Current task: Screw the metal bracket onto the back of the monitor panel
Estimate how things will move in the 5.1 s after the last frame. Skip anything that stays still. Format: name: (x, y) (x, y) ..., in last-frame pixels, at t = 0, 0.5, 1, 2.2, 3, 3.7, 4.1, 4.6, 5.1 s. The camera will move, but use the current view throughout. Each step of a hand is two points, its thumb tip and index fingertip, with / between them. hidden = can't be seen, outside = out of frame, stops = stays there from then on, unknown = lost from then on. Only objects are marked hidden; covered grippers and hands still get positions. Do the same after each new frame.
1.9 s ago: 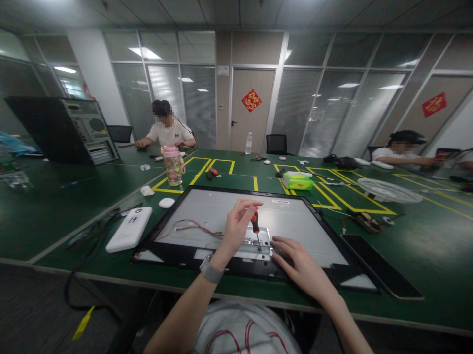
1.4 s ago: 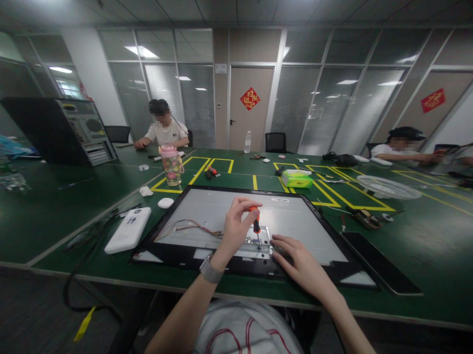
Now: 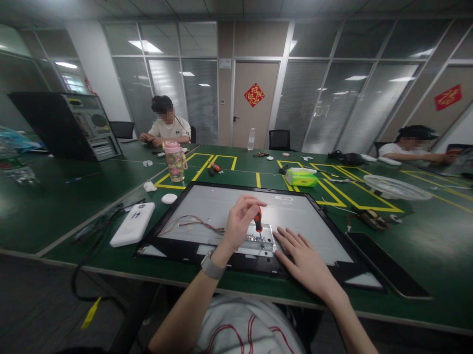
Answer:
left hand: (258, 205)/(266, 205) (258, 205)/(265, 206) (254, 203)/(264, 200) (254, 203)/(264, 198) (258, 205)/(259, 196) (257, 203)/(264, 192) (258, 205)/(265, 199) (259, 206)/(265, 199) (263, 209)/(262, 206)

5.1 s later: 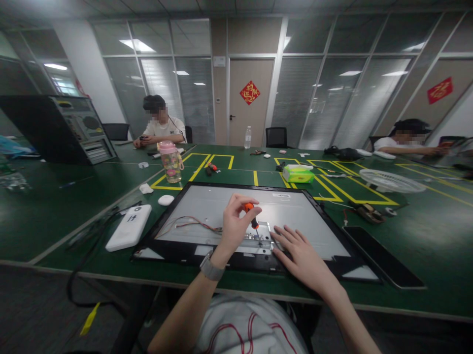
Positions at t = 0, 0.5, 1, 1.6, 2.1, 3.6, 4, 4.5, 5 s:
left hand: (259, 207)/(258, 205) (251, 202)/(258, 200) (261, 213)/(263, 199) (257, 211)/(263, 195) (250, 201)/(260, 190) (260, 201)/(270, 193) (258, 202)/(269, 197) (255, 200)/(264, 196) (254, 201)/(261, 197)
right hand: (273, 250)/(269, 234) (274, 249)/(269, 234) (274, 249)/(269, 235) (274, 250)/(268, 234) (274, 249)/(269, 235) (274, 249)/(269, 234) (274, 249)/(269, 235) (270, 220)/(261, 216) (263, 218)/(255, 209)

